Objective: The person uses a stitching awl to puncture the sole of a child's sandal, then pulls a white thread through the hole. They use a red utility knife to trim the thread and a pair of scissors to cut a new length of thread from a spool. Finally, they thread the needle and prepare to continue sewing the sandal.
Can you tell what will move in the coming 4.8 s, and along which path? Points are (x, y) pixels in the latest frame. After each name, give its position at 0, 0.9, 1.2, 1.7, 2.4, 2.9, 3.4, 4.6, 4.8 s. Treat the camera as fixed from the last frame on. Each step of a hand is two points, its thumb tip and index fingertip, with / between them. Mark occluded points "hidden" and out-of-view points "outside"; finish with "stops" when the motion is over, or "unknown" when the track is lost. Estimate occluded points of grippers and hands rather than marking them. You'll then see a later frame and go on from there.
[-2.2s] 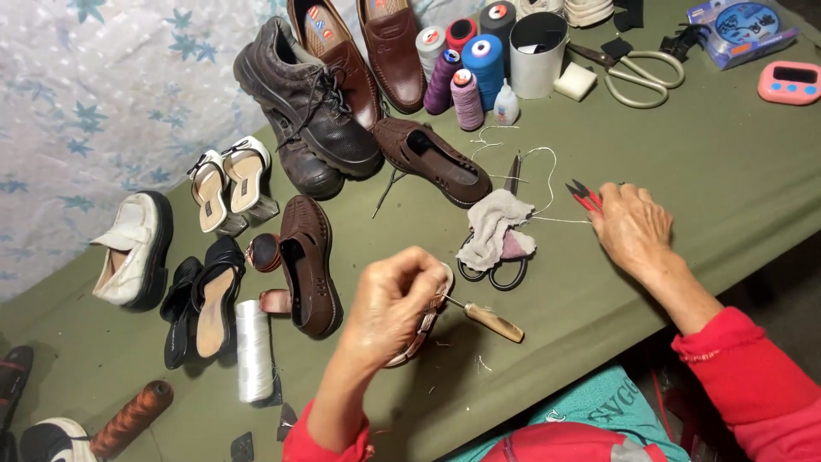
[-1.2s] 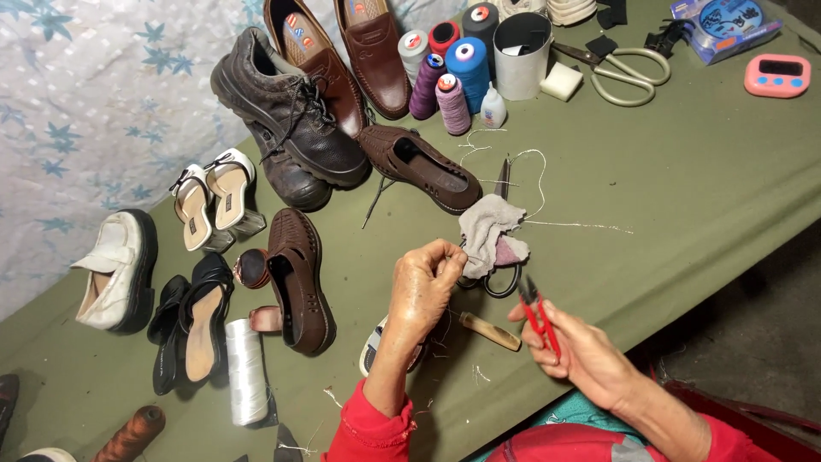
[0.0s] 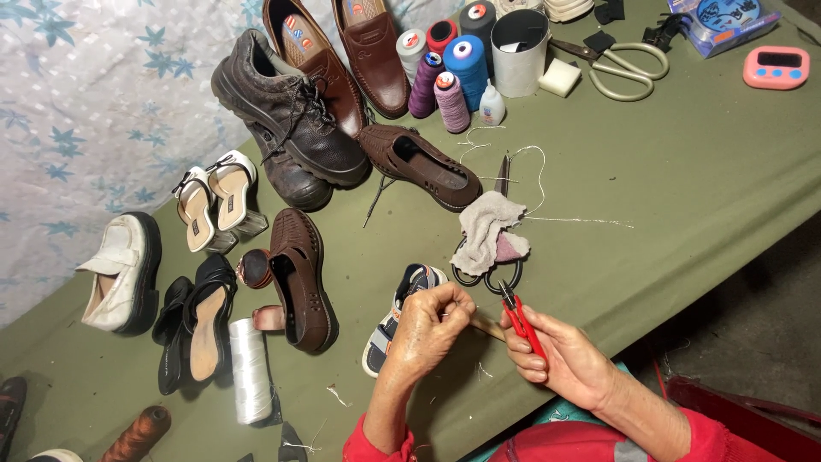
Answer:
red thread snips: (521, 321) (522, 326) (521, 327) (518, 328) (542, 320) (539, 334) (538, 316) (585, 232) (585, 232)
white sewing thread: (478, 308) (499, 311) (479, 305) (486, 310) (470, 303) (477, 294) (489, 308) (480, 297) (484, 297)
left hand: (461, 311)/(467, 321) (473, 306)/(471, 318) (469, 295)/(469, 307) (465, 289)/(465, 301) (459, 289)/(463, 301) (476, 288)/(476, 301) (486, 303)/(484, 319) (467, 306)/(469, 327) (455, 306)/(465, 319)
right hand: (523, 310)/(504, 326) (519, 321)/(506, 334) (518, 320)/(506, 337) (516, 323)/(505, 341) (543, 305)/(523, 321) (540, 319)/(523, 347) (538, 301)/(520, 325) (505, 301)/(503, 275) (531, 294)/(525, 281)

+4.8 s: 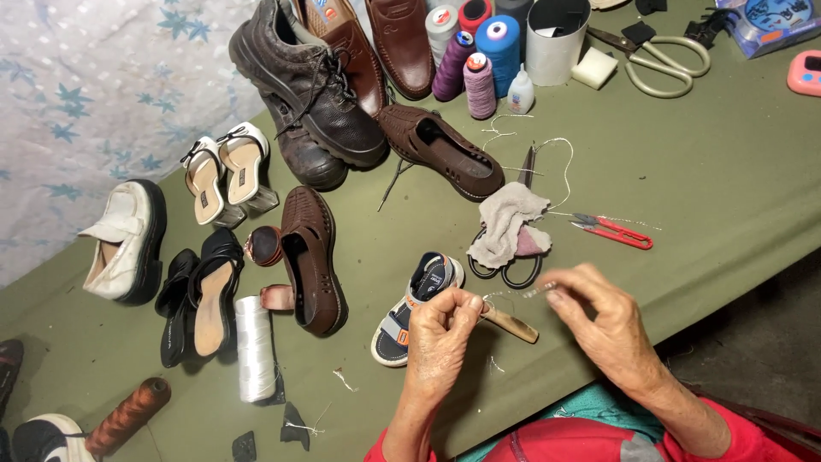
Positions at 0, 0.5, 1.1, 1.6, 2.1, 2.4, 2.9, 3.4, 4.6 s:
child's sandal: (410, 309) (410, 309) (410, 309) (410, 309) (428, 300) (407, 312) stops
white sewing thread: (507, 294) (491, 300) (495, 294) (454, 303) (468, 312) (482, 327) (481, 336) (474, 336) (467, 325)
left hand: (476, 301)/(485, 315) (474, 288)/(484, 297) (438, 295)/(436, 301) (464, 306)/(458, 310) (415, 315)/(408, 299) (479, 332)/(474, 323) (461, 322)/(476, 333) (417, 318)/(447, 327) (445, 315)/(463, 341)
right hand: (556, 295)/(550, 280) (496, 358)/(490, 348) (552, 296)/(557, 303) (503, 322)/(483, 286) (491, 312)/(509, 325) (491, 319)/(516, 331) (490, 305)/(505, 329) (487, 306)/(509, 326) (484, 312)/(506, 329)

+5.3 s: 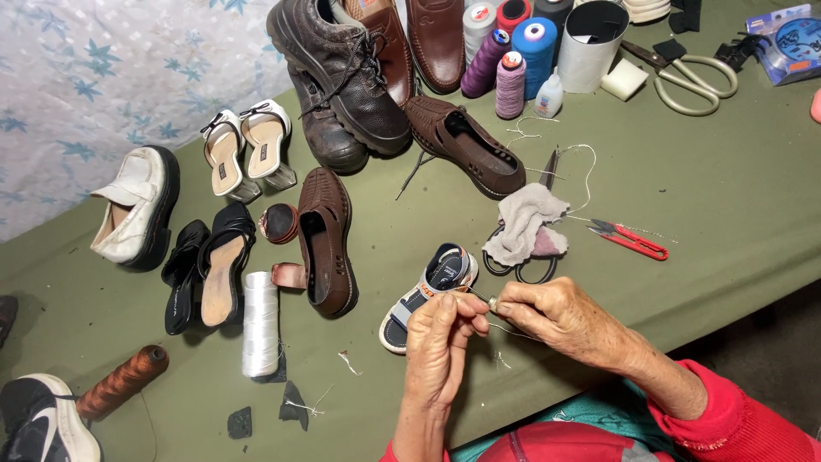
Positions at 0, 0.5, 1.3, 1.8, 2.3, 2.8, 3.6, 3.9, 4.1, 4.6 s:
red thread snips: (631, 240) (631, 240) (631, 240) (631, 240) (631, 240) (631, 240) (631, 240) (631, 240) (631, 240) (605, 228)
white sewing thread: (495, 322) (497, 324) (500, 328) (498, 324) (508, 337) (507, 338) (508, 338) (511, 338) (509, 338) (510, 349)
left hand: (451, 297)/(473, 314) (475, 309)/(481, 304) (491, 313)/(481, 289) (470, 300)/(494, 312) (489, 311)/(496, 313) (489, 313)/(491, 324) (490, 308)/(494, 313) (492, 306)/(494, 315) (490, 300)/(497, 311) (512, 268)/(513, 269)
right hand: (501, 309)/(506, 322) (511, 305)/(498, 282) (492, 302)/(514, 316) (499, 291)/(518, 305) (504, 296)/(516, 305) (506, 298)/(499, 288) (514, 308)/(507, 286) (510, 301)/(506, 307) (512, 293)/(519, 300) (598, 245)/(600, 220)

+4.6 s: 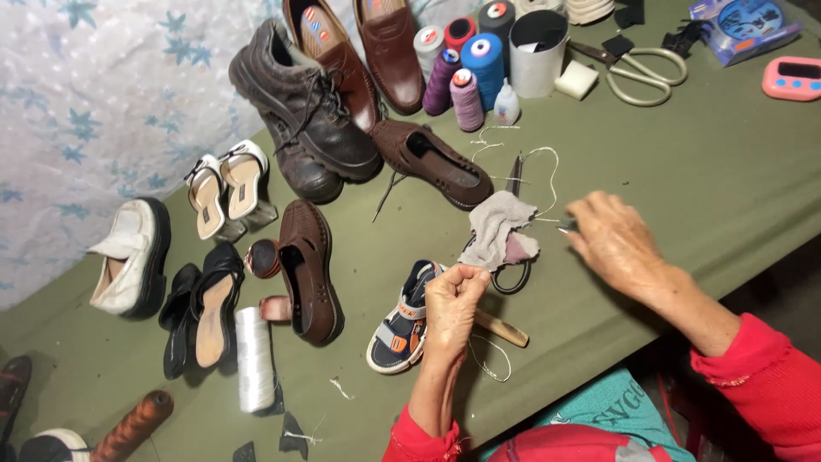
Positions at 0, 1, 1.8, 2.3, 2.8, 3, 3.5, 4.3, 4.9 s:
red thread snips: (571, 226) (604, 251) (547, 301) (539, 310) (525, 329) (524, 331) (522, 332) stops
white sewing thread: (491, 355) (487, 332) (496, 268) (507, 282) (497, 315) (496, 314) (494, 313) (499, 316) (498, 321)
left hand: (485, 275)/(486, 276) (484, 244)/(487, 251) (496, 268)/(495, 275) (500, 292)/(493, 302) (490, 318)/(482, 331) (490, 316)/(486, 325) (491, 313)/(484, 324) (495, 315)/(491, 326) (494, 318)/(489, 330)
right hand: (570, 242)/(568, 218) (599, 251)/(581, 251) (544, 293)/(527, 314) (538, 300)/(520, 323) (523, 317)/(508, 345) (525, 319)/(514, 344) (526, 316)/(502, 345) (521, 319)/(512, 350) (521, 324)/(514, 356)

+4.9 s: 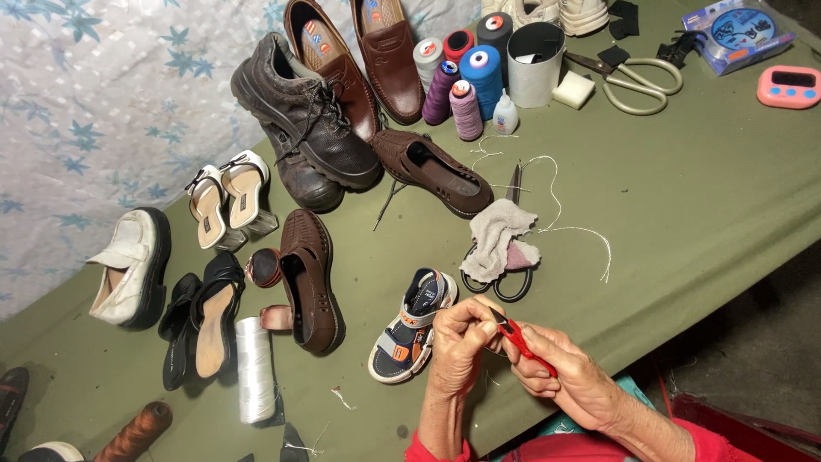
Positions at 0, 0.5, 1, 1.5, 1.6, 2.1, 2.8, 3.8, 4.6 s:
red thread snips: (518, 340) (518, 340) (522, 339) (582, 248) (584, 238) (602, 239) stops
child's sandal: (409, 326) (409, 326) (409, 326) (409, 326) (409, 326) (409, 326) (418, 302) (401, 333) (394, 334)
white sewing thread: (499, 326) (499, 326) (496, 324) (493, 348) (494, 346) (477, 340) (395, 310) (410, 372) (362, 349)
large black-handled scissors: (505, 259) (505, 259) (505, 259) (505, 259) (505, 259) (505, 259) (485, 248) (514, 238) (514, 238)
left hand: (495, 323)/(491, 335) (494, 323)/(490, 335) (491, 317)/(490, 327) (470, 305)/(467, 313) (467, 304)/(464, 312) (444, 302)/(441, 313) (384, 311)/(385, 325) (342, 375)/(352, 377) (346, 361)/(352, 370)
right hand: (522, 329)/(516, 361) (520, 329)/(516, 361) (526, 327)/(517, 361) (582, 261)/(591, 247) (582, 252)/(596, 231) (525, 276)/(540, 281) (495, 250)/(495, 231) (469, 360)/(493, 382) (490, 367)/(487, 364)

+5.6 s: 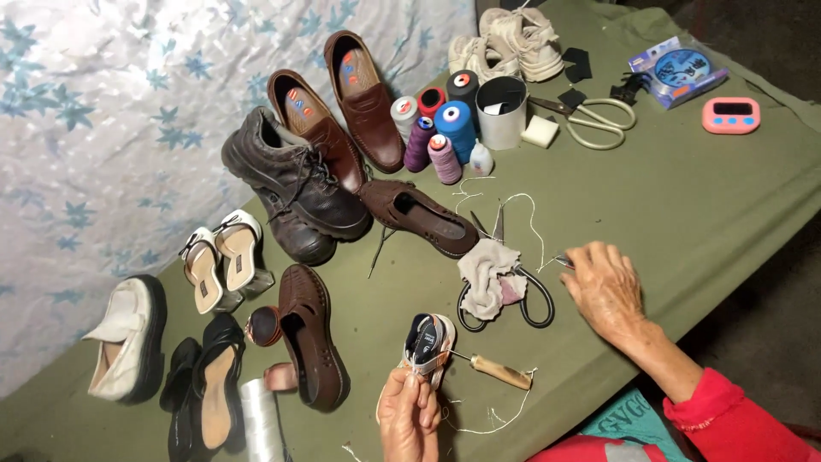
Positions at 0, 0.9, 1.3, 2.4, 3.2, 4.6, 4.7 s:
child's sandal: (427, 349) (426, 351) (426, 361) (408, 398) stops
white sewing thread: (494, 421) (492, 427) (490, 432) (497, 353) (466, 363) (476, 338) (488, 339)
large black-handled scissors: (503, 277) (503, 277) (512, 270) (525, 362) (562, 345) (549, 341) (552, 343)
left hand: (413, 376)/(415, 386) (421, 369)/(424, 378) (413, 380)/(415, 388) (496, 356)/(495, 362) (462, 338)/(464, 345) (475, 357)/(479, 364) (486, 364)/(490, 368)
right hand: (563, 278)/(570, 260) (532, 286)/(553, 276) (548, 299)/(562, 301) (555, 389)/(552, 403) (576, 388)/(538, 349) (566, 391)/(566, 326) (566, 395)/(565, 328)

